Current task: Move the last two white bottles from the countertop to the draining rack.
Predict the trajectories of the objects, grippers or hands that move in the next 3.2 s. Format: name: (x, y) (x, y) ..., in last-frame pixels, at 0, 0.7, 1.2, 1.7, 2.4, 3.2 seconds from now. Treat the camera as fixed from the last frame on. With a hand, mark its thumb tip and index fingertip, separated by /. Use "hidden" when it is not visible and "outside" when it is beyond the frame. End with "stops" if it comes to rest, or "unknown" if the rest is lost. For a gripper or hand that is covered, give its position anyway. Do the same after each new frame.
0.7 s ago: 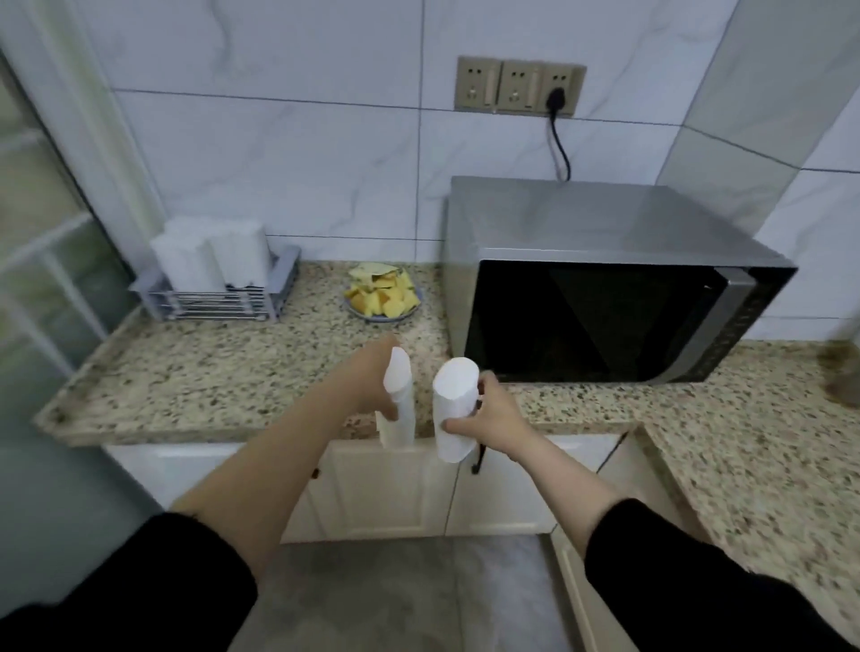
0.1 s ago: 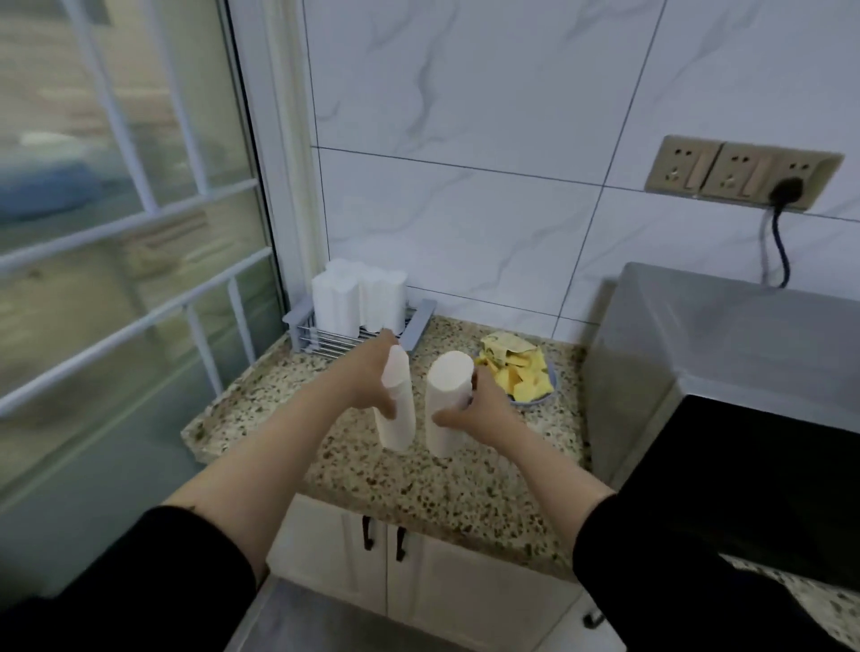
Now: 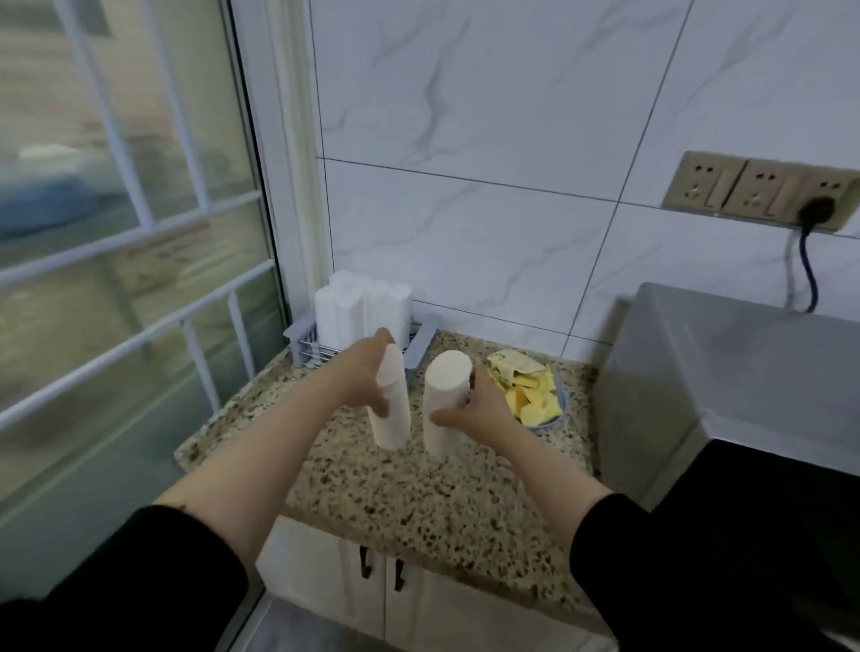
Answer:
white cylindrical bottle: (391, 399) (370, 294) (366, 311) (366, 323) stops
white cylindrical bottle: (445, 401) (406, 305) (393, 313) (389, 325) stops
left hand: (393, 413)/(391, 349) (365, 305)/(369, 259) (360, 317)/(376, 282) (361, 327)/(376, 295) stops
right hand: (429, 413)/(458, 370) (398, 314)/(419, 286) (383, 322)/(405, 304) (380, 333)/(399, 313) (378, 330)/(398, 313) (378, 331)/(399, 321)

